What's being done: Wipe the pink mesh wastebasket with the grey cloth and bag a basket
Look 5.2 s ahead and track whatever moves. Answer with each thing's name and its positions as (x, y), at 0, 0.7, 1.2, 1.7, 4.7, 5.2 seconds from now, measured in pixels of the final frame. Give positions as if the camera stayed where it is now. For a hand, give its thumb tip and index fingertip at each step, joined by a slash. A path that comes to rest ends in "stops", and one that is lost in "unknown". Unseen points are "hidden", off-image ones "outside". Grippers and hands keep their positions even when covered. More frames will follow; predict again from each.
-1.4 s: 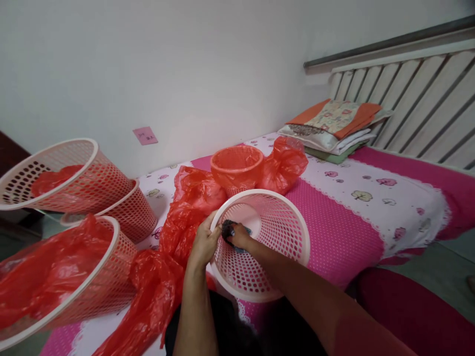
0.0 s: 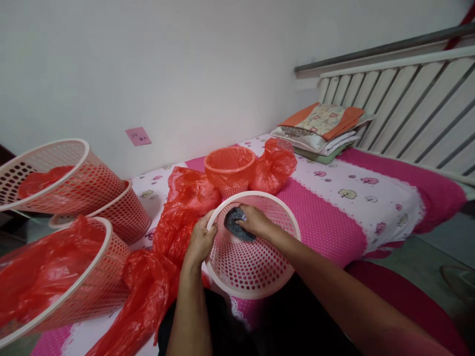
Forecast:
pink mesh wastebasket: (252, 244) (253, 243) (256, 249) (260, 253) (241, 263) (258, 276)
grey speckled cloth: (237, 224) (233, 240) (241, 260) (246, 300) (266, 292) (310, 245)
left hand: (219, 225)/(224, 211) (219, 228)/(227, 212) (218, 229)/(226, 212) (218, 234)/(224, 216) (199, 269)/(193, 243) (212, 273)/(209, 241)
right hand: (238, 221)/(234, 213) (235, 247)/(237, 246) (252, 268)/(244, 261) (265, 318)/(254, 309) (278, 305)/(260, 297) (317, 237)/(310, 226)

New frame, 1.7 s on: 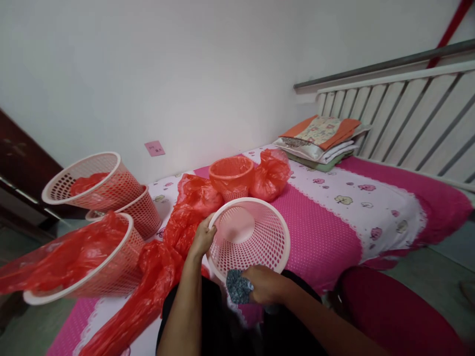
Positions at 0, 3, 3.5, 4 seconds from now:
pink mesh wastebasket: (248, 241) (231, 247) (242, 254) (250, 260)
grey speckled cloth: (238, 286) (255, 278) (288, 235) (228, 214)
left hand: (216, 228)/(223, 214) (199, 253)/(196, 234) (209, 256)/(208, 232) (216, 257)/(214, 229)
right hand: (253, 300)/(245, 294) (264, 289)/(249, 281) (291, 227)/(290, 221) (226, 235)/(219, 207)

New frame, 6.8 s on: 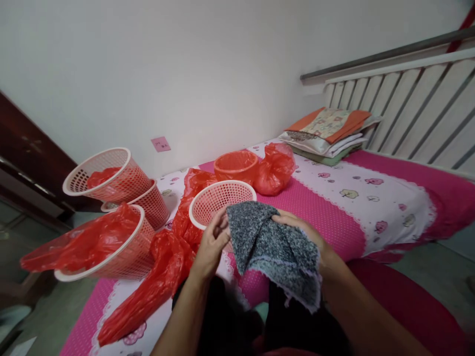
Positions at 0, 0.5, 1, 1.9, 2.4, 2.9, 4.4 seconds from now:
grey speckled cloth: (273, 249) (234, 274) (235, 272) (256, 276) (260, 268) (278, 262) (274, 254)
left hand: (233, 226)/(230, 208) (233, 241)/(234, 239) unknown
right hand: (269, 219)/(261, 212) (264, 268)/(264, 257) (263, 289)/(249, 269) (278, 222)/(282, 232) (282, 217)/(289, 229) (294, 210)/(289, 221) (296, 232)/(308, 236)

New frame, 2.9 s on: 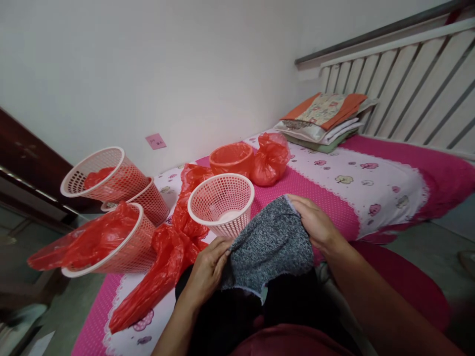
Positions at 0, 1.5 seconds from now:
left hand: (232, 250)/(241, 243) (217, 241)/(224, 240)
right hand: (282, 197)/(279, 208) (284, 218)/(296, 221)

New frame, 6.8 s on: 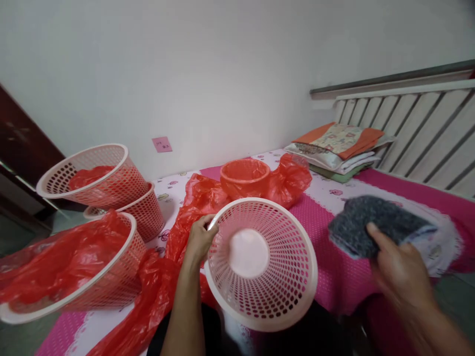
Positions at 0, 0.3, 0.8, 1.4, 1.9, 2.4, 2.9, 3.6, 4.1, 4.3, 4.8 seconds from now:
pink mesh wastebasket: (260, 263) (265, 266) (267, 269) (269, 275) (269, 275) (267, 271) (262, 264) (259, 262) (256, 271) (255, 270) (253, 265)
grey speckled cloth: (371, 225) (266, 174) (238, 217) (236, 219) (241, 215) (250, 208) (262, 210) (291, 238) (269, 219) (247, 215) (241, 212)
left hand: (221, 225)/(223, 217) (230, 222)/(233, 214) (236, 222)/(238, 215) (234, 231)/(234, 222) (236, 228)/(236, 216) (228, 224)/(227, 228) (224, 223)/(223, 226) (222, 223)/(220, 225) (218, 230)/(218, 225) (223, 233)/(229, 218) (220, 233)/(230, 220)
right hand: (362, 221)/(362, 214) (263, 203)/(254, 186) (233, 229)/(229, 203) (237, 222)/(234, 212) (227, 244)/(223, 218) (231, 220)/(229, 216) (254, 212)/(256, 204) (286, 238)/(294, 224) (268, 222)/(261, 215) (250, 217)/(246, 216) (235, 215)/(233, 212)

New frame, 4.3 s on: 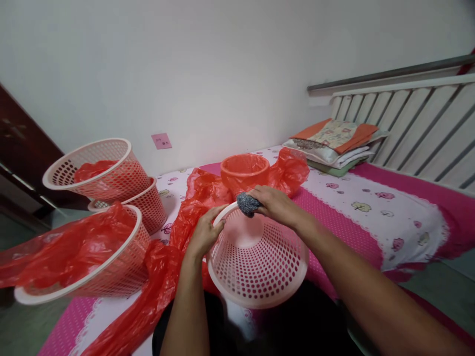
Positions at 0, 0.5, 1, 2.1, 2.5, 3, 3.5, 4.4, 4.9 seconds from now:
pink mesh wastebasket: (257, 253) (255, 250) (253, 242) (253, 237) (256, 235) (258, 236) stops
grey speckled cloth: (249, 204) (242, 202) (267, 204) (289, 250) (301, 265) (260, 223) (231, 225) (289, 239) (234, 256)
left hand: (226, 221)/(231, 207) (222, 222)/(232, 210) (222, 217)/(226, 208) (233, 207)/(230, 201) (233, 201)/(237, 198) (230, 203)/(235, 199) (230, 202)/(235, 204) (233, 203)/(236, 200) (237, 211)/(236, 203)
right hand: (251, 206)/(248, 204) (236, 205)/(234, 202) (262, 203)/(267, 200) (291, 234)/(288, 221) (291, 234)/(290, 239) (266, 210)/(268, 208) (226, 232)/(222, 221) (294, 225)/(286, 224) (231, 285)/(221, 251)

